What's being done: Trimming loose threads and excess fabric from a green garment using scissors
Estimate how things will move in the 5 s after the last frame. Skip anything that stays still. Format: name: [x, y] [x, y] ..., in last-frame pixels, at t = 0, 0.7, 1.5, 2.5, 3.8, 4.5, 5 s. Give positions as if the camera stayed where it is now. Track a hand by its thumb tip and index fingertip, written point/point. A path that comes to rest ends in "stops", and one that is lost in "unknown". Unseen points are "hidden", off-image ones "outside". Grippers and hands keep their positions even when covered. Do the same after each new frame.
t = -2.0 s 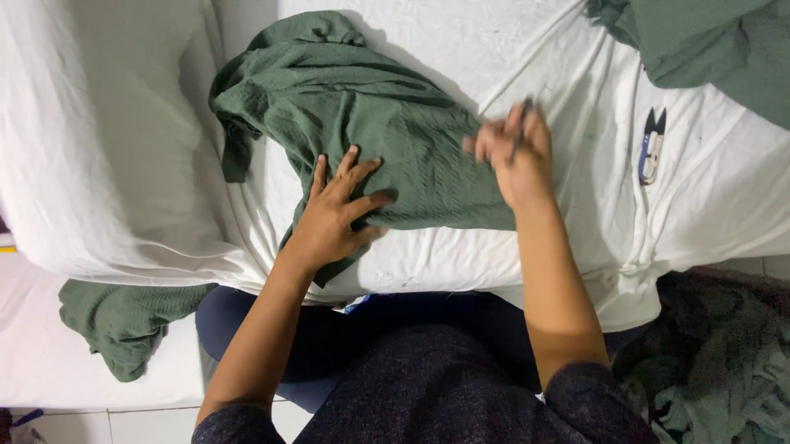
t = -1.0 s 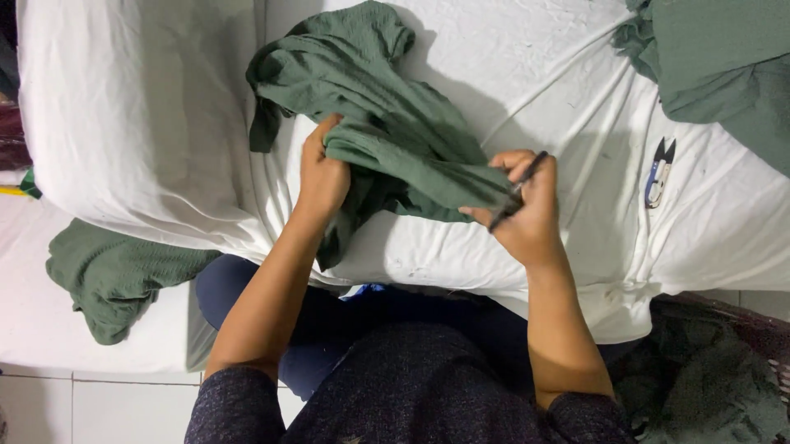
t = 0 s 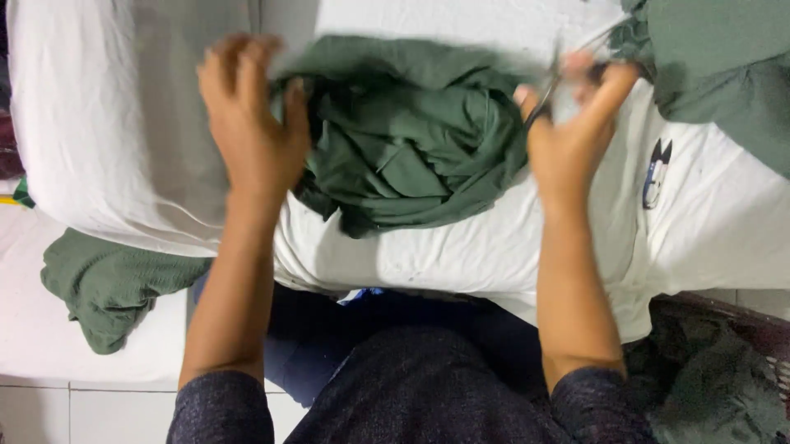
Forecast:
green garment: [407, 133] [408, 144] [430, 115] [428, 137] [418, 147] [418, 158] [421, 169]
black-handled scissors: [558, 84] [536, 144] [532, 69] [579, 109] [564, 145] [556, 80] [558, 145]
left hand: [298, 89]/[285, 47] [365, 211]/[356, 205] [391, 46]/[372, 20] [350, 103]/[361, 102] [269, 143]/[263, 127] [454, 158]/[452, 117] [437, 82]/[387, 119]
right hand: [520, 92]/[586, 62] [521, 144]/[551, 140] [499, 77]/[551, 63] [539, 85]/[590, 94] [530, 139]/[569, 136] [505, 107]/[528, 100] [508, 123]/[569, 124]

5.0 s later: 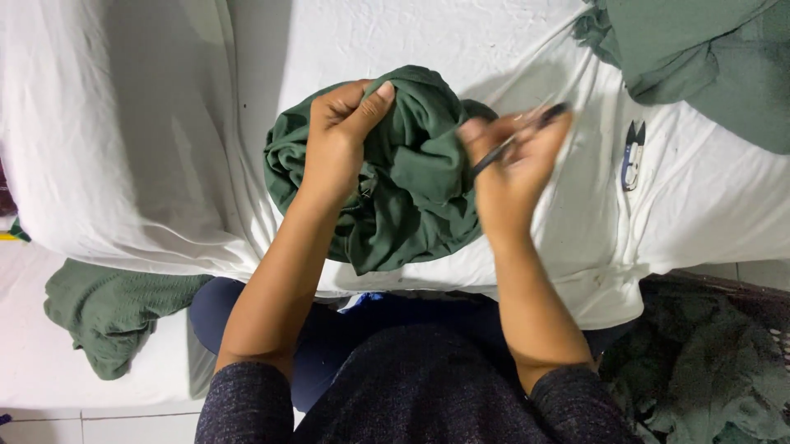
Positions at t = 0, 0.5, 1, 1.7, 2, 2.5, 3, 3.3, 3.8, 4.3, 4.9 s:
green garment: [389, 170] [402, 158] [397, 184] [398, 173] [389, 178] [422, 172] [394, 162] [371, 145] [404, 157] [409, 156] [415, 157]
black-handled scissors: [518, 136] [563, 89] [513, 141] [528, 155] [509, 180] [685, 222] [435, 188] [494, 148] [554, 142] [566, 140] [454, 202]
left hand: [392, 86]/[349, 125] [342, 64]/[332, 104] [410, 147]/[412, 146] [365, 107]/[365, 93] [381, 116]/[382, 110] [319, 157]/[304, 126] [305, 111]/[309, 112] [254, 81]/[252, 86] [286, 137]/[275, 140] [377, 205]/[369, 175] [382, 127]/[375, 133]
right hand: [470, 119]/[525, 115] [505, 118]/[518, 107] [458, 151]/[491, 134] [488, 158]/[515, 149] [453, 171]/[502, 164] [663, 185]/[698, 183] [399, 199]/[460, 156] [474, 157]/[497, 125] [543, 155]/[568, 135] [543, 144]/[575, 135] [444, 188]/[458, 185]

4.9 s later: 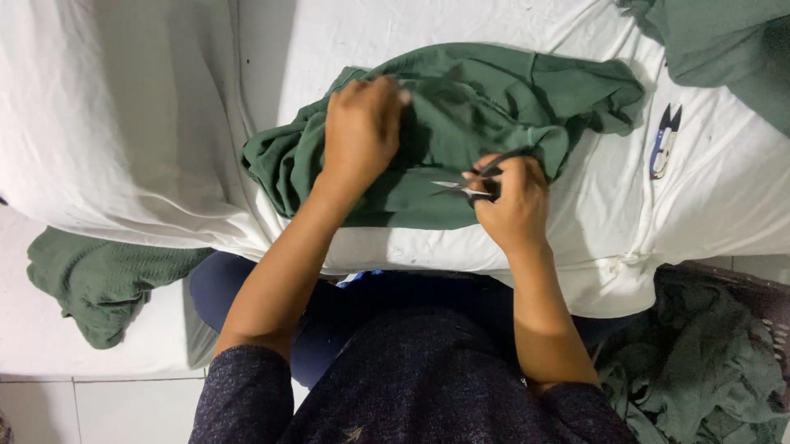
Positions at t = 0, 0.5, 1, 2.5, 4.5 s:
green garment: [438, 133] [438, 130] [441, 128] [443, 141] [419, 53]
black-handled scissors: [475, 185] [472, 179] [477, 172] [539, 187] [600, 7]
left hand: [405, 97]/[396, 104] [362, 62]/[367, 78] [441, 197]/[430, 190] [396, 144]/[389, 124] unknown
right hand: [465, 168]/[481, 166] [470, 180]/[496, 155] [482, 177]/[499, 156] [510, 168]/[539, 164] [571, 37]/[625, 11]

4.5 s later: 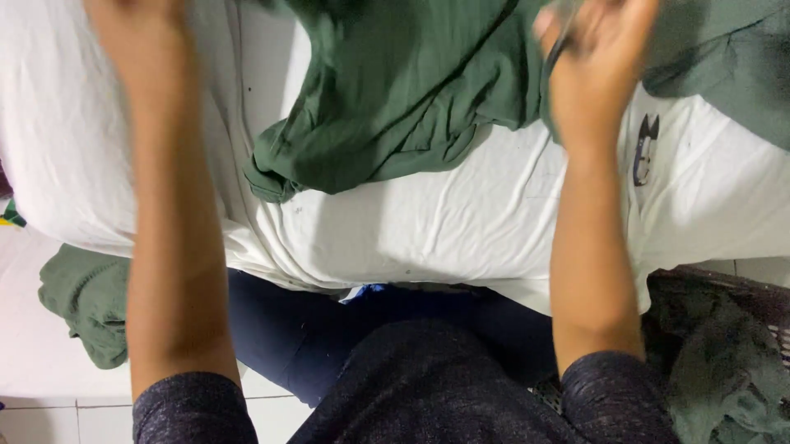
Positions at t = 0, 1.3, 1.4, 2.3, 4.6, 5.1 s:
green garment: [407, 80] [440, 106] [442, 104] [393, 72] [414, 136] [413, 136]
black-handled scissors: [565, 35] [544, 134] [548, 136] hidden [537, 185] [497, 161]
right hand: [543, 62]/[587, 37] [537, 151]/[573, 141] [545, 157]/[576, 139] [642, 74]/[686, 41] [505, 184]/[537, 171] [470, 176]/[500, 155]

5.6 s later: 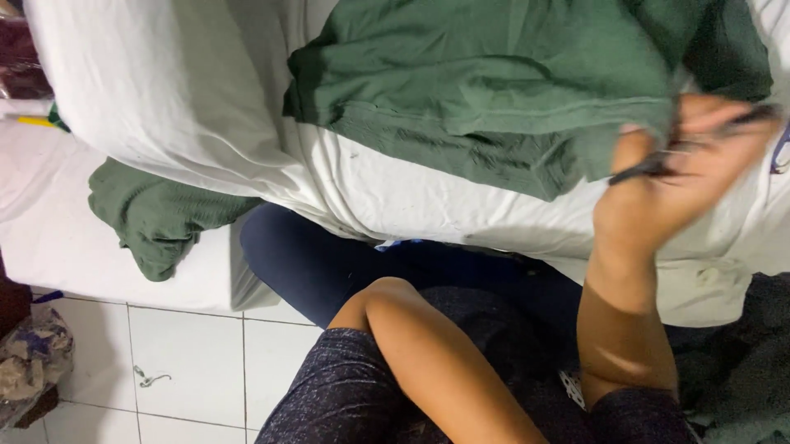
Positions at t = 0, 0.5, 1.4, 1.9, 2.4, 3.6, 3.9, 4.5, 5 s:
green garment: [506, 80] [489, 75] [481, 73] [479, 77] [494, 50] [479, 38] [482, 39] stops
black-handled scissors: [685, 148] [522, 201] [538, 181] [538, 186] [548, 183] [504, 157] [499, 158] [489, 158] [490, 159]
left hand: outside [483, 178]/[492, 184] [470, 155]/[461, 128] [469, 168]/[456, 135] [456, 116]/[446, 77] [463, 120]/[447, 67] [463, 120]/[445, 69] [456, 123]/[434, 80] [458, 124]/[435, 80]
right hand: [620, 128]/[696, 112] [494, 197]/[529, 188] [500, 176]/[533, 175] [504, 163]/[538, 167] [506, 188]/[558, 142] [501, 188]/[534, 164] [493, 181]/[532, 166] [485, 179]/[519, 175] [487, 183]/[517, 179]

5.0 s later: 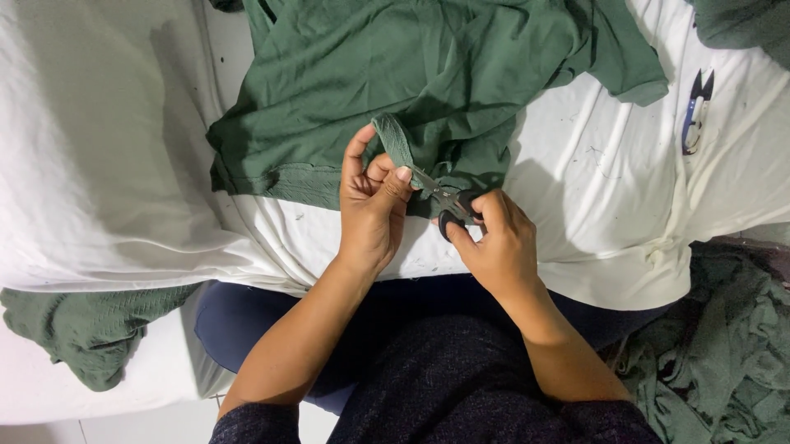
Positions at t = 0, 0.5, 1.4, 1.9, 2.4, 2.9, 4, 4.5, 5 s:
black-handled scissors: [442, 196] [441, 198] [463, 199] [471, 200] [476, 197] [472, 198] [451, 206] [445, 199] [437, 192]
right hand: [445, 220]/[472, 212] [443, 223]/[467, 216] [466, 229]/[486, 218] [484, 229]/[508, 205] [500, 216]/[519, 199] [488, 223]/[510, 202] [452, 234]/[480, 224] [444, 227]/[472, 218] [439, 215]/[472, 206]

